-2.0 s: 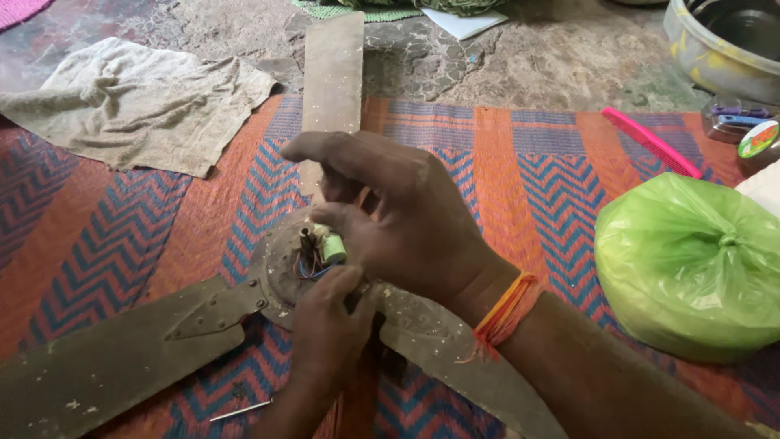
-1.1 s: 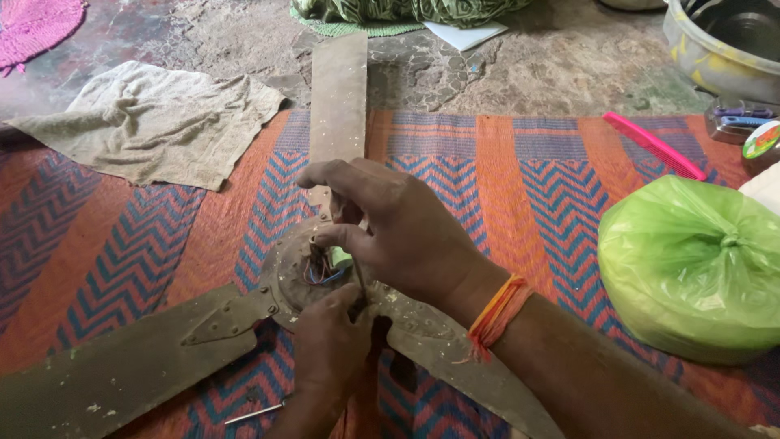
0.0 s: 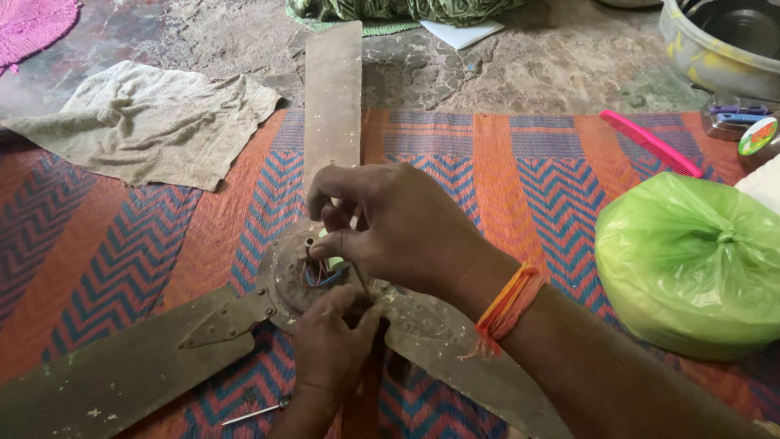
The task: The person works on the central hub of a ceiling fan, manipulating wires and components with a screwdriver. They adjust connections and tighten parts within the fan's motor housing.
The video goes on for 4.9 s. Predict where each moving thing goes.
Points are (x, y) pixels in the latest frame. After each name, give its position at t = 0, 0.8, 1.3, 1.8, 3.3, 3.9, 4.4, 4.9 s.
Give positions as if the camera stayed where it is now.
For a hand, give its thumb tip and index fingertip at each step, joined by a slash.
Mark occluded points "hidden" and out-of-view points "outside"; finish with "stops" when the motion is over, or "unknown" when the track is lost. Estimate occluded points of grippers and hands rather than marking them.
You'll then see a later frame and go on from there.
red-handled screwdriver: (350, 256) (348, 260) (333, 236) (347, 266) (326, 258) (324, 244) (322, 234) hidden
right hand: (324, 245)/(322, 218) (315, 262)/(327, 228) (329, 255)/(296, 220) (331, 258)/(292, 216) (301, 195)/(324, 251) (275, 222)/(319, 259) (316, 261)/(299, 235) (313, 244)/(279, 210)

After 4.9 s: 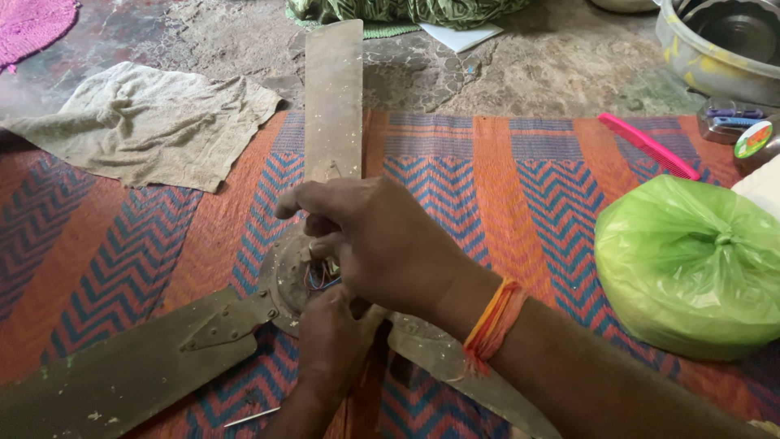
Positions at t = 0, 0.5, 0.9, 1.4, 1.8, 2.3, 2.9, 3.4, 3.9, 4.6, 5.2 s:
left hand: (387, 303)/(367, 302) (378, 305)/(361, 299) (379, 301)/(364, 297) (379, 301)/(365, 296) (376, 308)/(363, 305) (379, 305)/(365, 301) (378, 303)/(361, 303) (377, 305)/(361, 302) (374, 302)/(363, 284) (381, 313)/(372, 295) (383, 309)/(368, 298)
right hand: (318, 243)/(285, 209) (311, 241)/(270, 199) (305, 238)/(275, 205) (296, 257)/(280, 214) (300, 259)/(270, 220) (296, 254)/(280, 225) (320, 243)/(271, 213) (294, 250)/(270, 221) (286, 251)/(268, 218) (313, 240)/(273, 213) (297, 247)/(276, 213)

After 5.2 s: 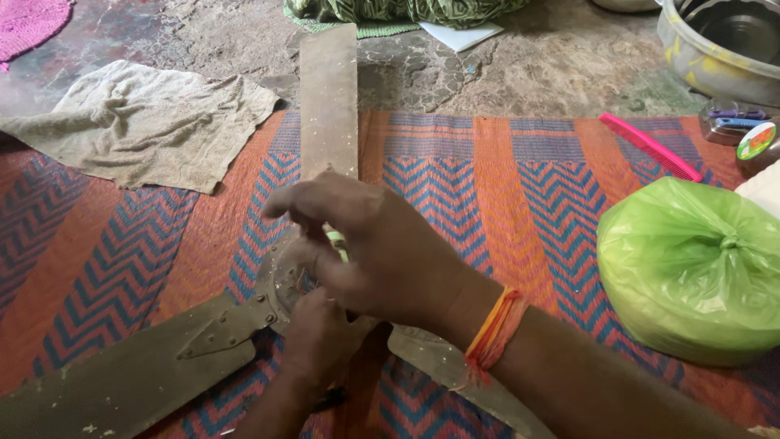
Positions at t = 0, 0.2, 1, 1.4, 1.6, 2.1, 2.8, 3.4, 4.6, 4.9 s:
red-handled screwdriver: (317, 234) (318, 230) (322, 214) (314, 229) (311, 236) (321, 221) (321, 224) (321, 227) (323, 221) (320, 231)
right hand: (295, 250)/(274, 215) (304, 250)/(269, 214) (308, 235)/(284, 181) (295, 236)/(265, 186) (289, 255)/(268, 208) (304, 240)/(286, 199) (303, 235)/(270, 185) (307, 242)/(281, 211) (309, 240)/(276, 194) (304, 249)/(273, 192)

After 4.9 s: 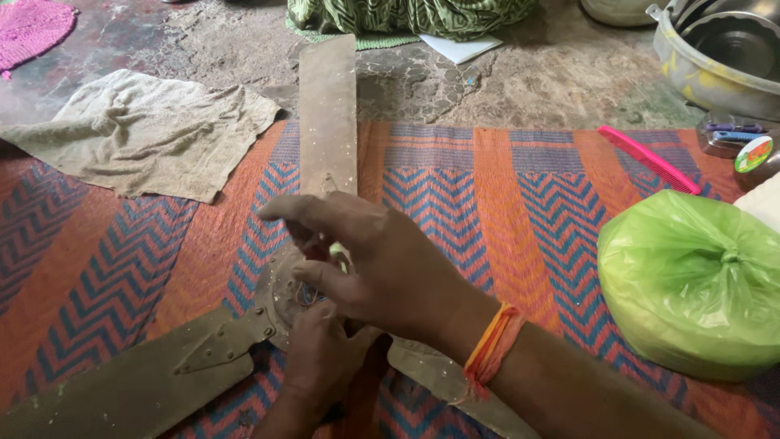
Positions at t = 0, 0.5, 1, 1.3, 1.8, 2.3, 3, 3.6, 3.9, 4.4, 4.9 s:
red-handled screwdriver: (317, 250) (331, 232) (341, 244) (346, 254) (502, 275) (498, 287) (486, 282) (482, 280) (487, 284) stops
left hand: (379, 328)/(370, 313) (386, 323)/(370, 318) (385, 323)/(370, 317) (381, 324)/(370, 312) (375, 326)/(377, 297) (377, 320)/(367, 317) (381, 319)/(378, 312) (379, 321)/(384, 303) (378, 312)/(370, 311) (371, 309)/(376, 308) (378, 311)/(366, 321)
right hand: (301, 268)/(269, 211) (327, 242)/(299, 190) (302, 249)/(296, 195) (307, 217)/(292, 167) (379, 283)/(386, 274) (378, 307)/(393, 287) (391, 298)/(382, 287) (390, 299)/(384, 287) (387, 298)/(383, 287) (389, 295)/(385, 286) (384, 299)/(381, 286)

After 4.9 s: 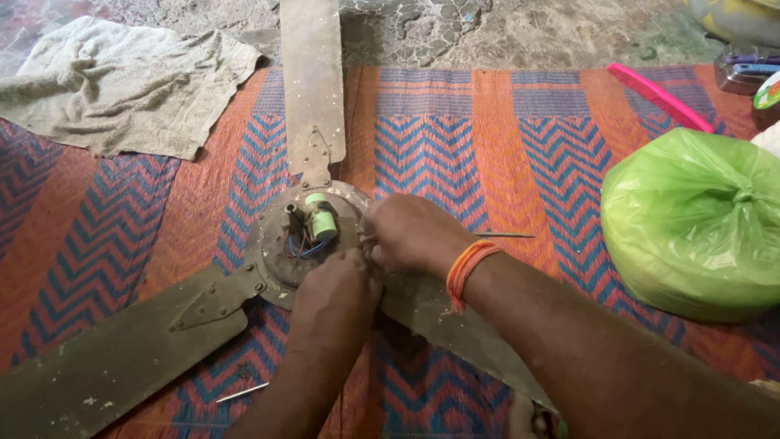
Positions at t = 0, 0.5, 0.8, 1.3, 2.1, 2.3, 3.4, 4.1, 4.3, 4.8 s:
red-handled screwdriver: (485, 234) (514, 237) (518, 242) (513, 237) hidden hidden (496, 242) (495, 243) (500, 247) (508, 248)
dusty metal fan blade: (462, 334) (465, 331) (465, 330) (466, 331) (472, 328) (478, 329) (487, 350) stops
left hand: (371, 266)/(359, 277) (373, 285)/(375, 278) (368, 284)/(380, 242) (372, 269)/(368, 269) (377, 274)/(366, 271) (393, 292)/(389, 269) (375, 272)/(371, 260) (365, 278)/(359, 284) (369, 277)/(371, 282) (373, 293)/(375, 281)
right hand: (376, 253)/(374, 240) (383, 234)/(380, 223) (379, 236)/(381, 225) (382, 250)/(380, 228) (405, 256)/(406, 237) (419, 259)/(419, 248) (385, 248)/(373, 251) (384, 252)/(378, 249) (384, 250)/(376, 246) (385, 256)/(379, 252)

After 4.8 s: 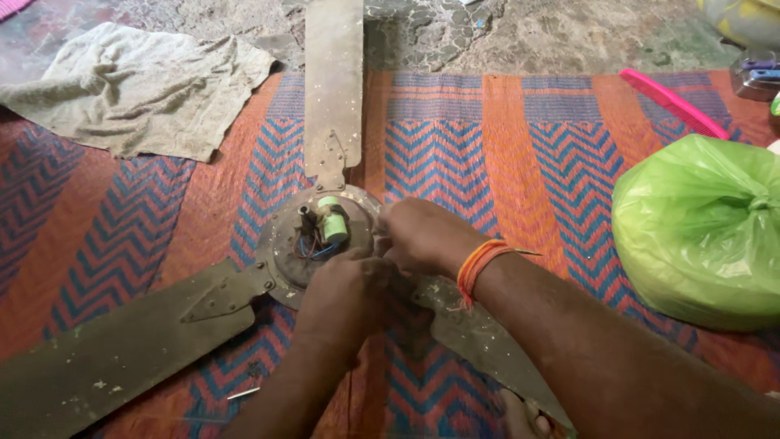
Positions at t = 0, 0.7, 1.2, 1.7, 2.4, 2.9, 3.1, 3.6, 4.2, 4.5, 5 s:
left hand: (384, 293)/(386, 282) (378, 279)/(381, 276) (374, 278)/(382, 275) (375, 280)/(386, 274) (382, 273)/(381, 269) (379, 281)/(384, 270) (377, 272)/(380, 264) (377, 275)/(380, 268) (380, 280)/(388, 276) stops

